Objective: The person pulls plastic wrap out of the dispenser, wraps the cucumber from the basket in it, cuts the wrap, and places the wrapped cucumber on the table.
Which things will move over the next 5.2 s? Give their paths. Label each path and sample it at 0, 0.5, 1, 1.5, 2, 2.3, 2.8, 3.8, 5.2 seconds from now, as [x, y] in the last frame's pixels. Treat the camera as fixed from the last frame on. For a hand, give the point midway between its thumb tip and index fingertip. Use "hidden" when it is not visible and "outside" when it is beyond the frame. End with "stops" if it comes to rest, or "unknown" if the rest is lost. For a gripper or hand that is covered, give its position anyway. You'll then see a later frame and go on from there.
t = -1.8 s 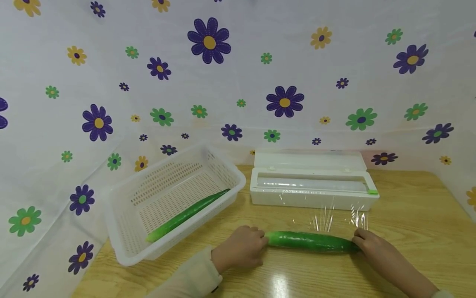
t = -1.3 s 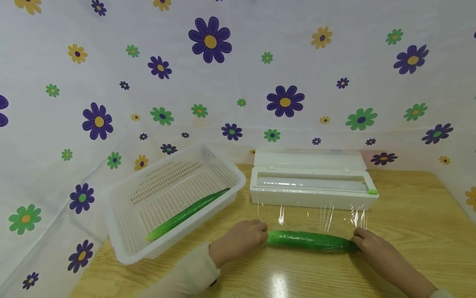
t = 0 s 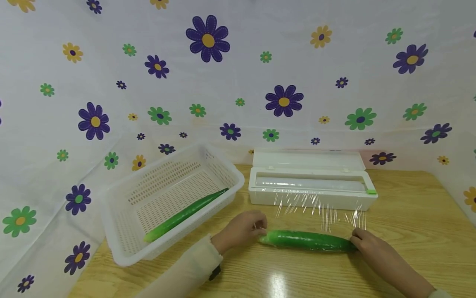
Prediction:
left hand: [257, 227] [258, 227] [260, 229] [265, 233] [261, 227] [267, 230] [265, 229] [266, 224] [276, 223]
right hand: [339, 239] [339, 238] [339, 238] [339, 235] [338, 236] [337, 236] [335, 233] [330, 234] [326, 230]

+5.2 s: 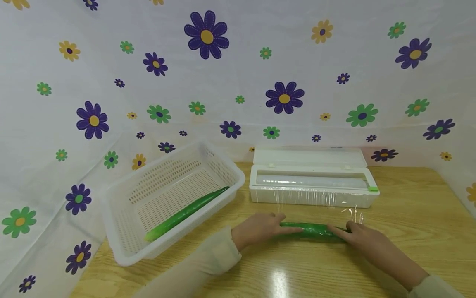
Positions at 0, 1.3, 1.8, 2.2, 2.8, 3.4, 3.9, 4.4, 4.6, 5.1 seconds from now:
green cucumber: [311, 231] [309, 225] [310, 224] [310, 224] [312, 223] [312, 222] [312, 220] stops
left hand: [277, 222] [270, 219] [268, 219] [270, 216] [270, 213] [267, 212] [263, 211] [261, 210] [259, 208] [251, 210]
right hand: [328, 228] [328, 219] [330, 221] [330, 221] [335, 222] [337, 220] stops

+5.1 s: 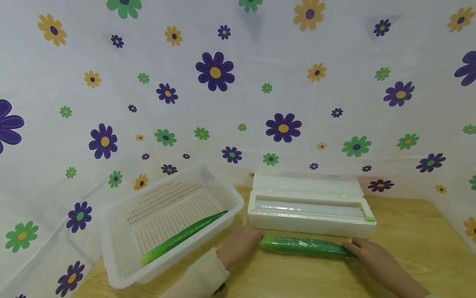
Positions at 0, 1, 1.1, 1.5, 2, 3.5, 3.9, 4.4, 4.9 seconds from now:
left hand: [250, 234] [263, 233] [262, 232] [260, 230] [258, 230] [252, 228] stops

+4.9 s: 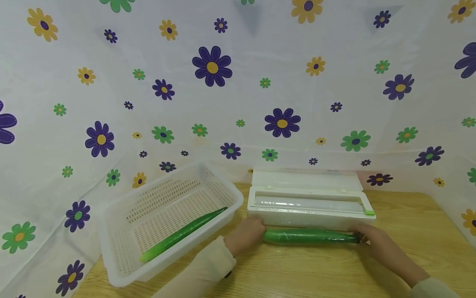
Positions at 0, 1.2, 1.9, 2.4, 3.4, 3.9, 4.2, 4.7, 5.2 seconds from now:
left hand: [252, 226] [254, 228] [256, 229] [257, 229] [269, 225] [278, 229] stops

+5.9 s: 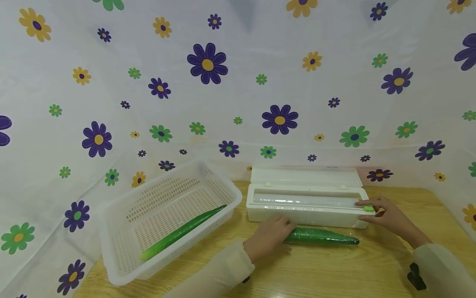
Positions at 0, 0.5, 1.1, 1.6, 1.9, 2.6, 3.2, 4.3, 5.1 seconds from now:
clear plastic wrap sheet: [311, 219] [281, 216] [288, 216] [286, 216] [286, 215] [310, 220] stops
small green slide cutter: [368, 209] [368, 209] [369, 209] [366, 210] [365, 210] [327, 206] [317, 206] [265, 203] [252, 203]
left hand: [285, 228] [342, 204] [352, 206] [348, 204] [345, 204] [311, 204] [302, 204] [252, 199] [243, 200]

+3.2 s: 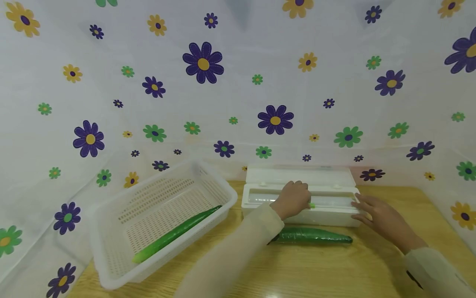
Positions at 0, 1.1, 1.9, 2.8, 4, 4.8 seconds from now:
small green slide cutter: [312, 205] [261, 203] [248, 203] hidden [248, 202] [248, 202]
left hand: [297, 204] [247, 199] [239, 200] [258, 206] [246, 214] [250, 210]
right hand: [336, 207] [337, 206] [337, 206] [336, 205] [340, 210] [345, 214]

